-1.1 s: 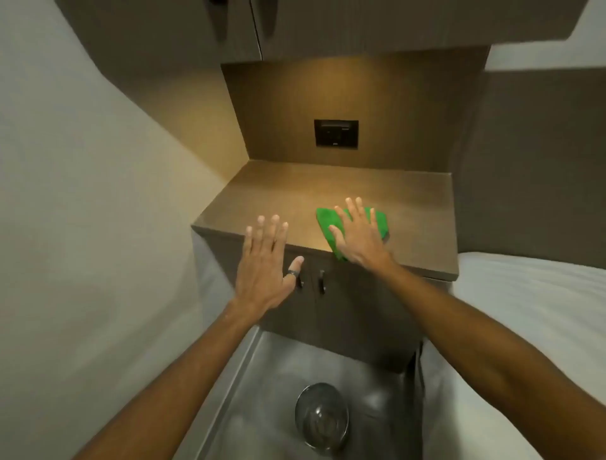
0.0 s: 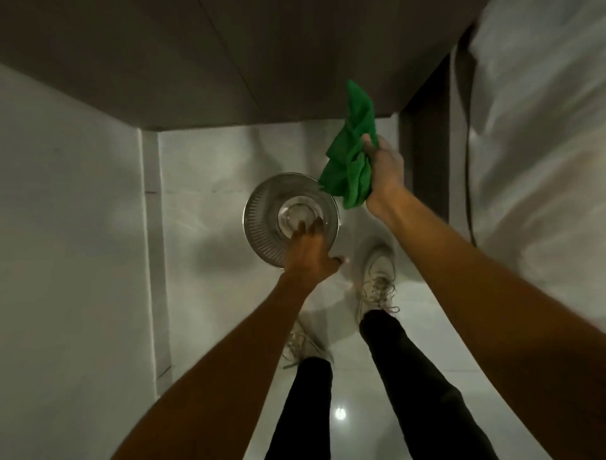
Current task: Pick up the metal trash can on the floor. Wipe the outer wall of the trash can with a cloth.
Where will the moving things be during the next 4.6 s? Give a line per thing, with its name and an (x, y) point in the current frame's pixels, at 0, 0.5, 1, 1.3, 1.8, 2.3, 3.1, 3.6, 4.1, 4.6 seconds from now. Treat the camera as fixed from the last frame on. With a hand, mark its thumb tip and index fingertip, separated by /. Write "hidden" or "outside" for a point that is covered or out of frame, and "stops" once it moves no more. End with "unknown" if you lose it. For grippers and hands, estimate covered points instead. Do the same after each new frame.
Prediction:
green cleaning cloth: (351, 154) (414, 337) (301, 401) outside outside outside outside outside outside outside
perforated metal trash can: (291, 219) (311, 364) (347, 426) outside outside outside outside outside outside outside
left hand: (342, 254)/(319, 220) (295, 406)/(292, 385) outside/(315, 439) outside outside outside outside outside outside outside
right hand: (363, 138)/(352, 133) (422, 329)/(412, 326) (287, 411)/(283, 393) outside outside outside outside outside outside outside

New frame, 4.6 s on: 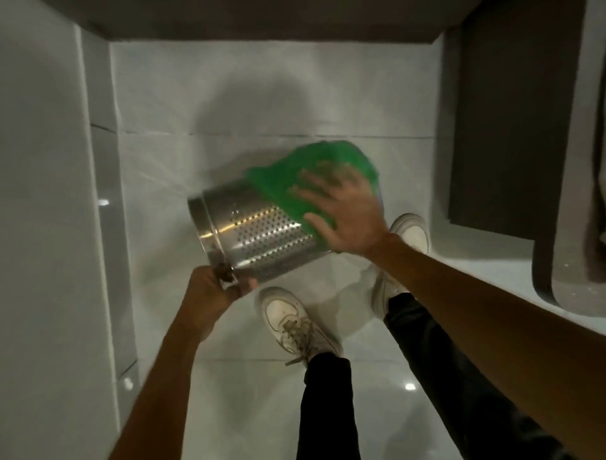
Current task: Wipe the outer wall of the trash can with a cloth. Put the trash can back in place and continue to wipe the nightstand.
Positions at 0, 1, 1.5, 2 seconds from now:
green cleaning cloth: (320, 183) (316, 175) (322, 145) (329, 247)
perforated metal trash can: (284, 218) (285, 213) (283, 203) (230, 221)
left hand: (251, 280)/(249, 262) (256, 272)/(247, 242) (260, 244)/(244, 222) (265, 253)/(256, 228)
right hand: (302, 211)/(292, 182) (294, 184)/(302, 158) (293, 139)/(296, 135) (343, 238)/(335, 229)

